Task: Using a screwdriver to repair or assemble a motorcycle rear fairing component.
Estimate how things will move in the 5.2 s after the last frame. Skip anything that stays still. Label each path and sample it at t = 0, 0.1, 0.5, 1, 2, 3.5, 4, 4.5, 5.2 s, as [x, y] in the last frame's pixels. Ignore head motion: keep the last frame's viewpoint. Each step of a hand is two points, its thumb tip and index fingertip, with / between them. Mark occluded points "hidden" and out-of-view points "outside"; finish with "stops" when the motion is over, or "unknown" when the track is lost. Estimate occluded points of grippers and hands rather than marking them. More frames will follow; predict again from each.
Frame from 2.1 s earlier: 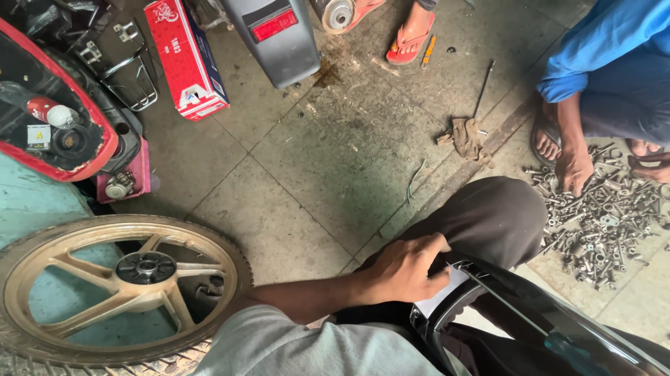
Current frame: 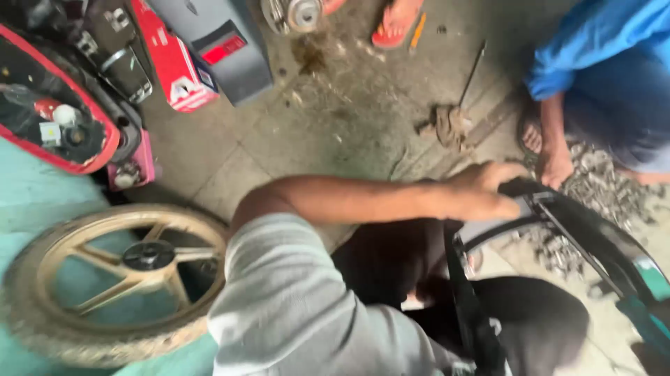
black motorcycle rear fairing: [529, 214] [533, 204] [491, 115] [348, 88] [323, 89] [275, 102] [290, 63] [336, 57] [338, 60]
teal-handled screwdriver: hidden [610, 264] [504, 171] [392, 127] outside [465, 97] [485, 108] [517, 101] [490, 81]
left hand: [515, 205]/[524, 177] [513, 198]/[522, 181] [440, 137]/[444, 108] [309, 96]/[307, 93] [301, 94]/[297, 100] [258, 102]/[232, 103] [271, 69]/[252, 53] [318, 78]/[313, 50] [324, 74]/[320, 47]

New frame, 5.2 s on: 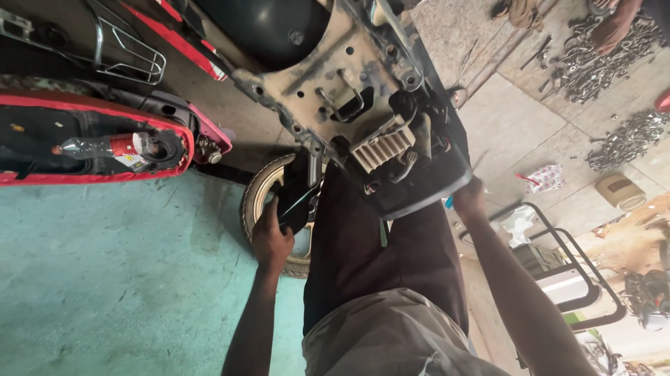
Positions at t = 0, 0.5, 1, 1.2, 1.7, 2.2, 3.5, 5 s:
black motorcycle rear fairing: [297, 193] [299, 191] [297, 203] [296, 200] [295, 204] [295, 199] [305, 242] [398, 217]
teal-handled screwdriver: [464, 182] [498, 100] [483, 99] [490, 105] [497, 116] [476, 92] [439, 297] [488, 233]
left hand: [286, 226]/[275, 197] [286, 225]/[278, 193] [286, 230]/[277, 199] [285, 229]/[276, 197] [285, 228]/[276, 196] [284, 224]/[276, 192] [282, 258]/[277, 242] [373, 207]/[380, 184]
right hand: [456, 176]/[452, 174] [465, 110]/[458, 98] [456, 110]/[453, 112] [473, 121]/[496, 141] [461, 135]/[451, 136] [447, 117]/[458, 120] [434, 288]/[433, 296] [485, 253]/[484, 239]

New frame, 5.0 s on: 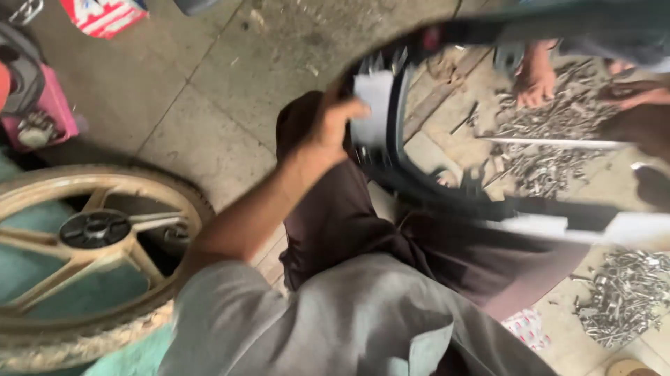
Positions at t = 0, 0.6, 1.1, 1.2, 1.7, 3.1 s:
black motorcycle rear fairing: [408, 151] [441, 271] [444, 289] [445, 293] [443, 292] [458, 304]
teal-handled screwdriver: [586, 144] [532, 276] [524, 301] [526, 306] [524, 307] [515, 315]
left hand: [361, 117]/[368, 82] [421, 236]/[446, 207] [438, 251]/[461, 225] [437, 252]/[460, 227] [436, 253]/[459, 230] [439, 250]/[450, 244]
right hand: [601, 199]/[584, 164] [558, 315]/[554, 273] [539, 338]/[548, 311] [544, 344]/[552, 317] [540, 336]/[554, 315] [528, 336]/[552, 319]

